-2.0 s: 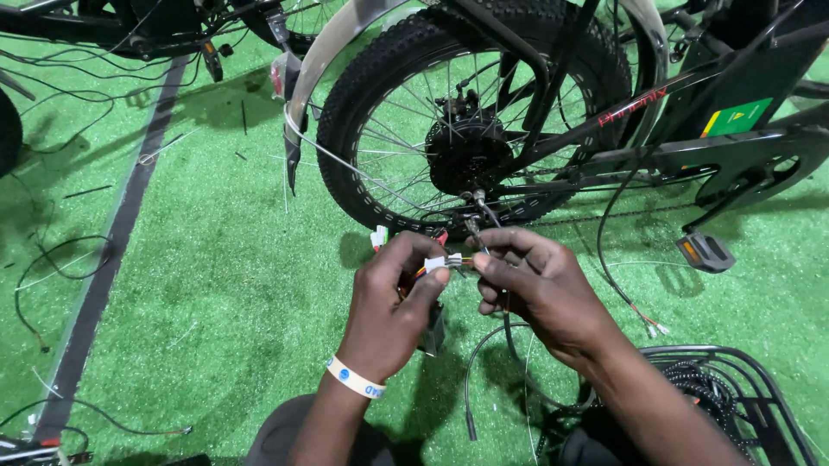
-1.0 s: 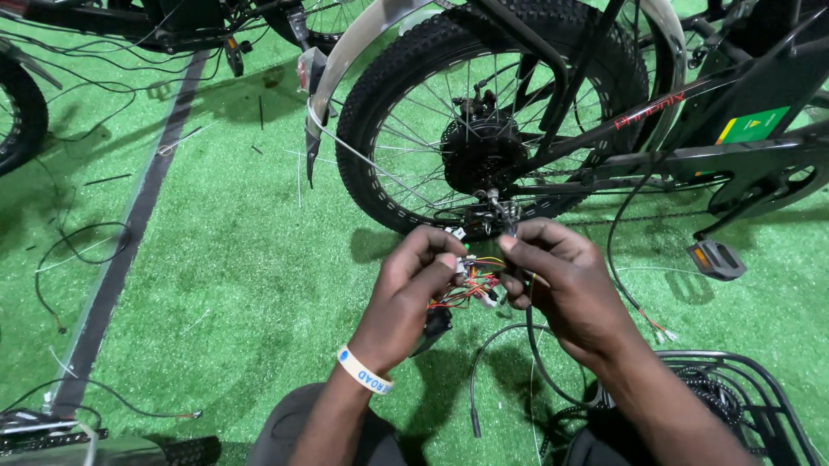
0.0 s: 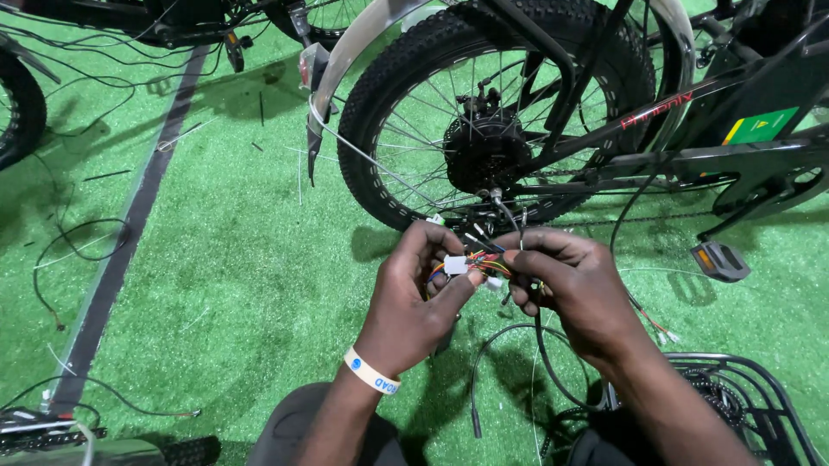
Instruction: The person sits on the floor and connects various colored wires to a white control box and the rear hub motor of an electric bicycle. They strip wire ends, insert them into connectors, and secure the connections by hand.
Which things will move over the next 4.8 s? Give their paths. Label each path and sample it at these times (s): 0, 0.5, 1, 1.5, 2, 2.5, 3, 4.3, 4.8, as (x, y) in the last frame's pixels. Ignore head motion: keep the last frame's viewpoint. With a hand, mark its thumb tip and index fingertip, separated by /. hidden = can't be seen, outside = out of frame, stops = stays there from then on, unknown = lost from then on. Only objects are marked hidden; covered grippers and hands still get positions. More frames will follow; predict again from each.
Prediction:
control box with colored wires and white connectors: (447, 324) (450, 272) (445, 326) (442, 321) (447, 324) (449, 335) (449, 326) (467, 279) (471, 332)
black hub motor cable: (536, 300) (530, 307) (538, 287) (525, 304) (528, 304) (531, 283) (535, 286) (558, 303) (542, 284)
left hand: (475, 280)/(459, 253) (472, 275)/(474, 263) (461, 283)/(474, 270) (461, 277)/(471, 254) (462, 281)/(473, 260) (473, 286)/(476, 260) (479, 280)/(473, 261) (483, 296)/(473, 231) (476, 284)/(474, 259)
right hand: (513, 258)/(502, 249) (499, 270)/(492, 267) (493, 281)/(491, 248) (506, 262)/(505, 234) (508, 259)/(507, 230) (507, 263)/(513, 232) (502, 273)/(519, 239) (518, 265)/(534, 236) (499, 284)/(515, 256)

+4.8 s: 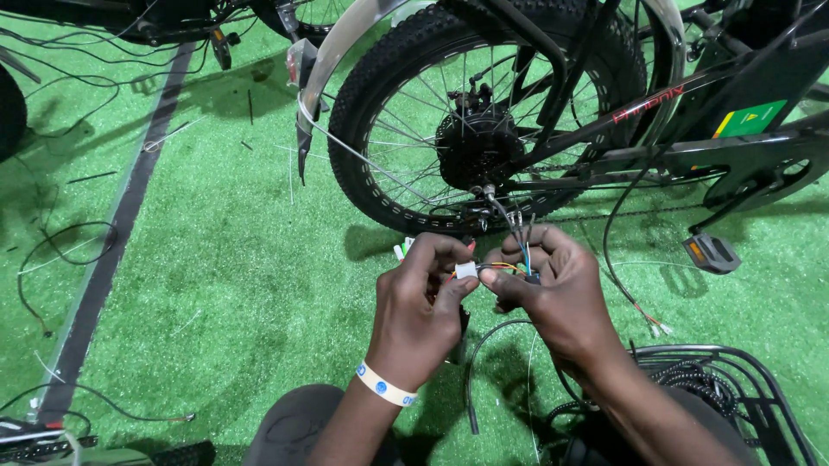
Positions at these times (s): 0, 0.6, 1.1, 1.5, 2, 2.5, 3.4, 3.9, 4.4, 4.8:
control box with colored wires and white connectors: (461, 330) (439, 329) (441, 324) (440, 308) (449, 314) (446, 312) (440, 334) (448, 325) (457, 334) (445, 317)
black hub motor cable: (532, 280) (525, 301) (532, 299) (525, 284) (529, 284) (533, 286) (526, 292) (523, 289) stops
left hand: (466, 281)/(463, 256) (452, 277)/(450, 246) (452, 269)/(448, 246) (447, 266)/(444, 262) (451, 266)/(445, 262) (456, 275)/(455, 272) (462, 296)/(454, 286) (464, 286)/(444, 280) (473, 288)/(449, 295) (461, 286)/(443, 276)
right hand: (489, 280)/(505, 251) (502, 254)/(496, 241) (498, 248)/(498, 239) (499, 267)/(498, 267) (501, 265)/(499, 264) (498, 277)/(499, 280) (490, 281)/(492, 282) (486, 281)/(486, 281) stops

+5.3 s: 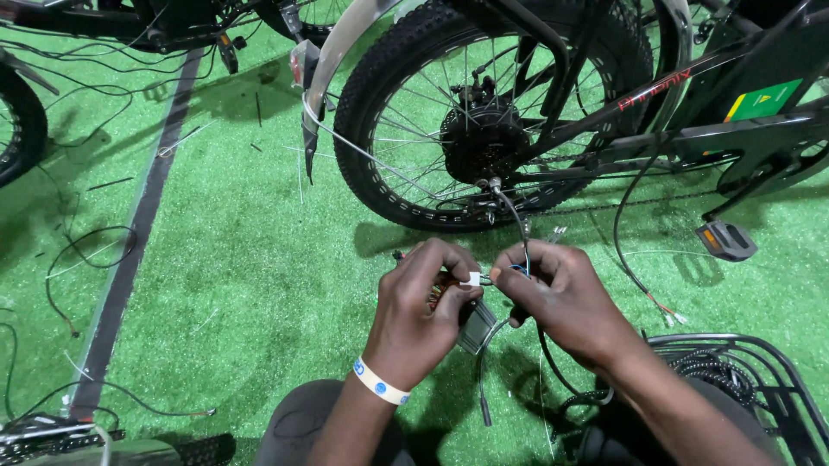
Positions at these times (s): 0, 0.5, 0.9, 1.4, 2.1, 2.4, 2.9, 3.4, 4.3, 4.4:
control box with colored wires and white connectors: (475, 325) (388, 287) (477, 323) (456, 322) (458, 317) (395, 284) (466, 320) stops
black hub motor cable: (530, 280) (531, 285) (536, 278) (538, 276) (524, 285) (532, 286) (541, 281) (544, 285) (534, 294) (534, 296)
left hand: (477, 279)/(463, 280) (467, 294)/(465, 293) (480, 281)/(462, 265) (482, 283)/(473, 270) (471, 293)/(465, 283) (483, 299)/(473, 289) (481, 289)/(483, 278) (483, 298)/(479, 284) stops
right hand: (498, 277)/(494, 275) (491, 283)/(491, 289) (499, 276)/(495, 273) (497, 276)/(498, 269) (489, 283)/(496, 284) (494, 282)/(495, 286) (501, 281)/(503, 278) (506, 286)/(504, 273) (499, 295)/(500, 286) (498, 297)/(497, 287)

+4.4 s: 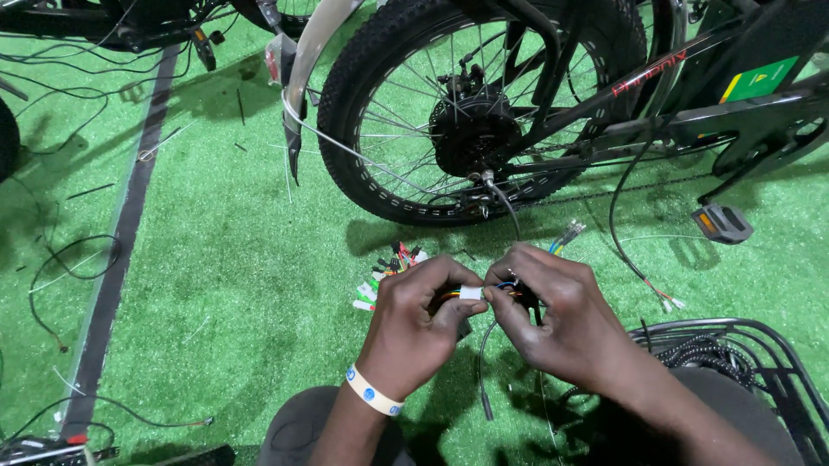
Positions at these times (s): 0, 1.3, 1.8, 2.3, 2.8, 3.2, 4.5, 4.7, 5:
control box with colored wires and white connectors: (462, 330) (450, 332) (445, 321) (450, 329) (448, 328) (446, 323) stops
black hub motor cable: (530, 299) (541, 295) (537, 298) (535, 301) (530, 302) (526, 309) (542, 277) stops
left hand: (474, 304)/(473, 292) (467, 281)/(459, 254) (466, 278)/(455, 252) (464, 269)/(470, 263) (463, 273)/(462, 263) (460, 272)/(462, 263) (466, 285)/(459, 262) stops
right hand: (493, 301)/(492, 291) (509, 254)/(503, 238) (507, 256)/(500, 254) (497, 265)/(492, 269) (510, 246)/(499, 252) (482, 277)/(483, 251) (498, 270)/(500, 259) (497, 272)/(502, 262) (498, 266)/(503, 255)

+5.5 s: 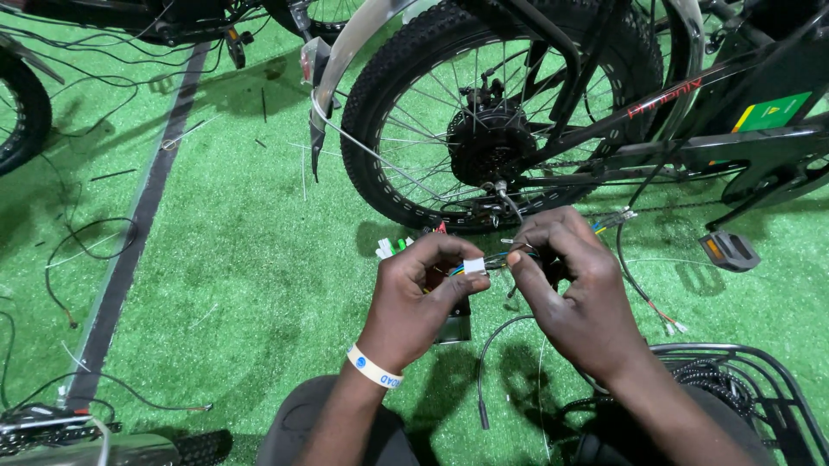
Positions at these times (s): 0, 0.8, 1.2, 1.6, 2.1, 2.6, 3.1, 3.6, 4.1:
control box with colored wires and white connectors: (455, 322) (460, 319) (468, 317) (471, 322) (472, 325) (477, 327) (406, 268) (396, 280) (407, 283)
black hub motor cable: (552, 274) (548, 278) (537, 285) (536, 287) (537, 289) (538, 291) (541, 288) (543, 291) (546, 297)
left hand: (484, 282)/(479, 258) (480, 283)/(477, 262) (480, 282)/(478, 267) (486, 286)/(482, 270) (483, 286)/(483, 273) (485, 290)/(486, 274) (488, 286)/(491, 268) (482, 289)/(492, 273) (480, 290)/(499, 278)
right hand: (515, 261)/(517, 255) (508, 273)/(512, 258) (505, 278)/(505, 266) (509, 276)/(509, 263) (508, 278)/(507, 268) (508, 279)/(502, 279) (507, 283)/(504, 284) (506, 282)/(511, 288) (508, 291)/(508, 296)

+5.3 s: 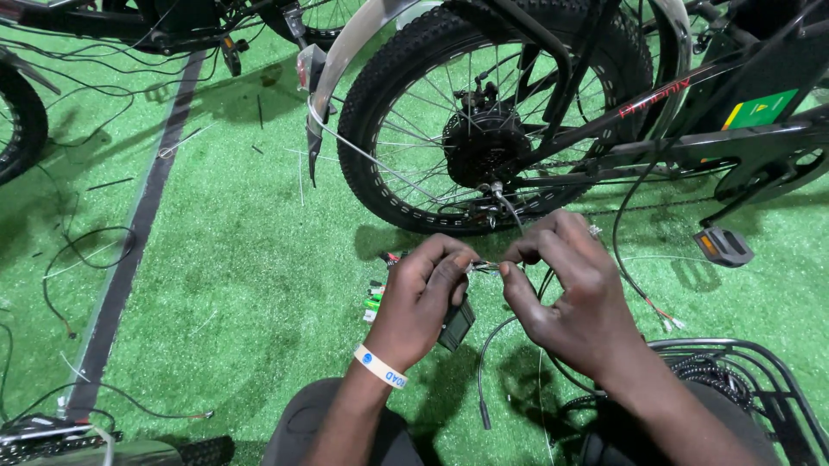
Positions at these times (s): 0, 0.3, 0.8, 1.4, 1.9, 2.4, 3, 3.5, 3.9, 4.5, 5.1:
left hand: (460, 256)/(480, 266) (460, 253)/(480, 264) (460, 252)/(479, 266) (465, 258)/(478, 271) (467, 259)/(480, 271) (473, 263)/(484, 273) (471, 261)/(486, 270) (473, 265)/(486, 271) (480, 264)/(488, 270) (466, 259)/(482, 265) (466, 261)/(479, 268)
right hand: (507, 259)/(509, 262) (505, 260)/(509, 264) (506, 267)/(504, 265) (509, 271)/(513, 268) (506, 274)/(508, 268) (510, 271)/(514, 267) (510, 271)/(512, 266) (508, 274)/(511, 268) (510, 272)/(512, 269) (505, 272)/(509, 263) (498, 284)/(493, 271)

